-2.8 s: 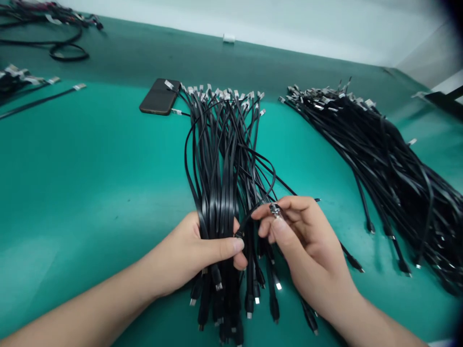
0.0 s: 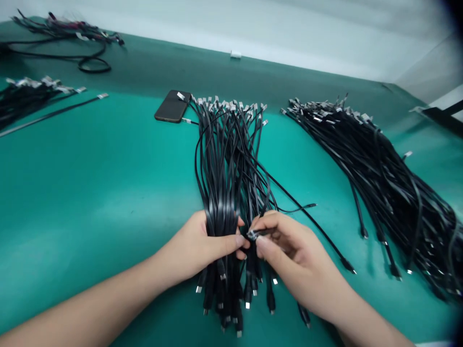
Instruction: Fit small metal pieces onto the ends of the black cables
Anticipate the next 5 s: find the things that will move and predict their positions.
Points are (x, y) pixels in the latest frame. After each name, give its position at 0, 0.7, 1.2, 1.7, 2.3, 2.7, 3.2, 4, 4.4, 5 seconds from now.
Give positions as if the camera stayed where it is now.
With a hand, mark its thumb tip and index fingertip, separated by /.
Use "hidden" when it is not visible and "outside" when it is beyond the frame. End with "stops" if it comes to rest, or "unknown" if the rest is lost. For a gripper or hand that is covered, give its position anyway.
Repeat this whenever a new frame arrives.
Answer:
small metal clippers: (258, 233) (260, 219) (263, 225) (316, 229) (259, 237) (274, 238) (257, 239) (264, 227) (259, 236) (257, 237)
left hand: (252, 240)/(242, 227) (252, 245)/(249, 237) (253, 244)/(249, 234) (240, 243)/(248, 224) (242, 241)/(245, 223) (245, 241)/(244, 225) (251, 245)/(245, 226) (248, 241)/(239, 237) stops
right hand: (255, 237)/(251, 241) (262, 221)/(259, 220) (262, 226)/(257, 223) (314, 229)/(305, 225) (261, 236)/(258, 244) (276, 240)/(275, 245) (253, 239)/(249, 247) (261, 229)/(259, 230) (258, 240)/(256, 244) (257, 240)/(254, 246)

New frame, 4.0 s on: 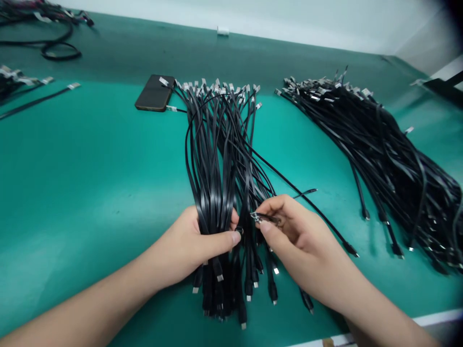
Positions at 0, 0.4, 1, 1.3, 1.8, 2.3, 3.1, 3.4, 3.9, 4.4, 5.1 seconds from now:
small metal clippers: (262, 218) (256, 227) (255, 229) (259, 223) (277, 227) (246, 277) (264, 207) (281, 200) (259, 229) (255, 233) (254, 235)
left hand: (245, 234)/(235, 230) (246, 235)/(234, 231) (244, 232)/(234, 230) (244, 233)/(234, 230) (239, 228)/(242, 221) (242, 233)/(239, 220) (249, 246)/(239, 234) (248, 242)/(243, 235) (245, 239)/(236, 234) stops
right hand: (259, 220)/(256, 222) (256, 231)/(254, 236) (255, 232)/(252, 239) (260, 229)/(256, 232) (272, 229)/(268, 232) (257, 279)/(230, 268) (264, 212)/(248, 204) (279, 202)/(270, 197) (255, 234)/(256, 243) (254, 237)/(255, 247) (256, 237)/(255, 251)

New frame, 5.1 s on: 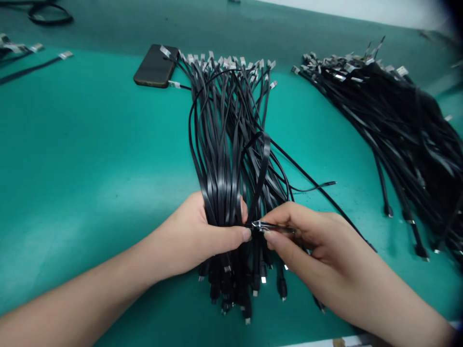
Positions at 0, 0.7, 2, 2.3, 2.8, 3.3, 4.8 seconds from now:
small metal clippers: (265, 227) (250, 225) (265, 216) (263, 218) (285, 202) (297, 234) (280, 202)
left hand: (256, 233)/(244, 226) (260, 241)/(253, 231) (266, 229)/(241, 225) (262, 233)/(240, 225) (259, 233)/(239, 223) (255, 223)/(249, 220) (257, 230)/(243, 217)
right hand: (267, 230)/(265, 244) (254, 230)/(244, 224) (264, 221)/(257, 230) (264, 221)/(258, 230) (285, 208)/(278, 211) (298, 230)/(292, 244) (281, 200)/(269, 206)

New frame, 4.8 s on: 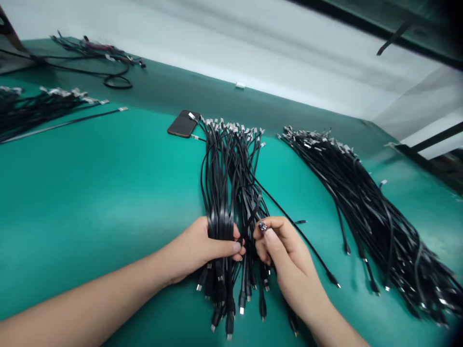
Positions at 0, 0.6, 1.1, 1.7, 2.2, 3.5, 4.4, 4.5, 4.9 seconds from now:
small metal clippers: (263, 228) (252, 243) (251, 243) (261, 245) (267, 224) (253, 248) (252, 244) stops
right hand: (263, 226)/(256, 231) (253, 248)/(249, 251) (252, 249)/(246, 246) (263, 242)/(256, 243) (267, 227)/(262, 229) (253, 250)/(250, 259) (255, 246)/(252, 252) (256, 245)/(252, 247) (257, 244)/(251, 242)

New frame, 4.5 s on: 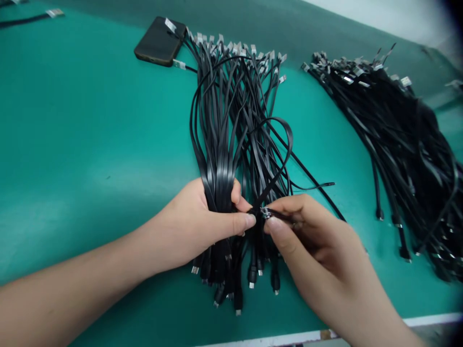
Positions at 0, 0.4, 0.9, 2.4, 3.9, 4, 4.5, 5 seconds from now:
small metal clippers: (270, 213) (270, 213) (269, 214) (245, 246) (279, 204) (285, 212) (296, 190) (267, 219)
left hand: (258, 219)/(237, 205) (255, 218)/(236, 206) (256, 217)/(236, 206) (252, 209)/(245, 183) (252, 227)/(245, 213) (254, 227)/(245, 213) (262, 233)/(243, 210) (260, 230)/(236, 203)
right hand: (272, 217)/(267, 219) (275, 217)/(266, 213) (274, 218)/(265, 216) (247, 251)/(246, 255) (280, 205)/(269, 213) (285, 206)/(270, 213) (298, 190)/(278, 197) (263, 220)/(260, 232)

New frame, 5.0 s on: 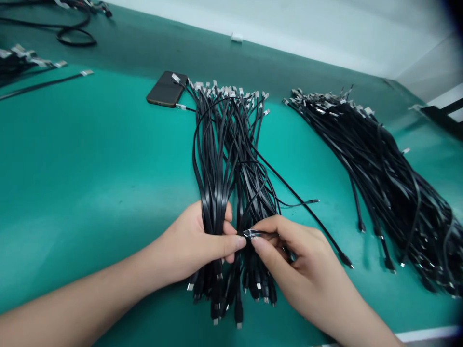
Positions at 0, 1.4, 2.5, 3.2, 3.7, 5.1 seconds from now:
small metal clippers: (255, 234) (263, 220) (235, 267) (262, 215) (262, 218) (252, 233)
left hand: (250, 244)/(230, 221) (247, 240)/(229, 221) (246, 226)/(242, 207) (247, 239)/(236, 231) (245, 233)/(232, 225) (250, 243)/(230, 232)
right hand: (251, 235)/(250, 246) (261, 224)/(260, 233) (242, 266)/(236, 276) (266, 217)/(258, 214) (263, 219)/(258, 224) (253, 235)/(249, 241)

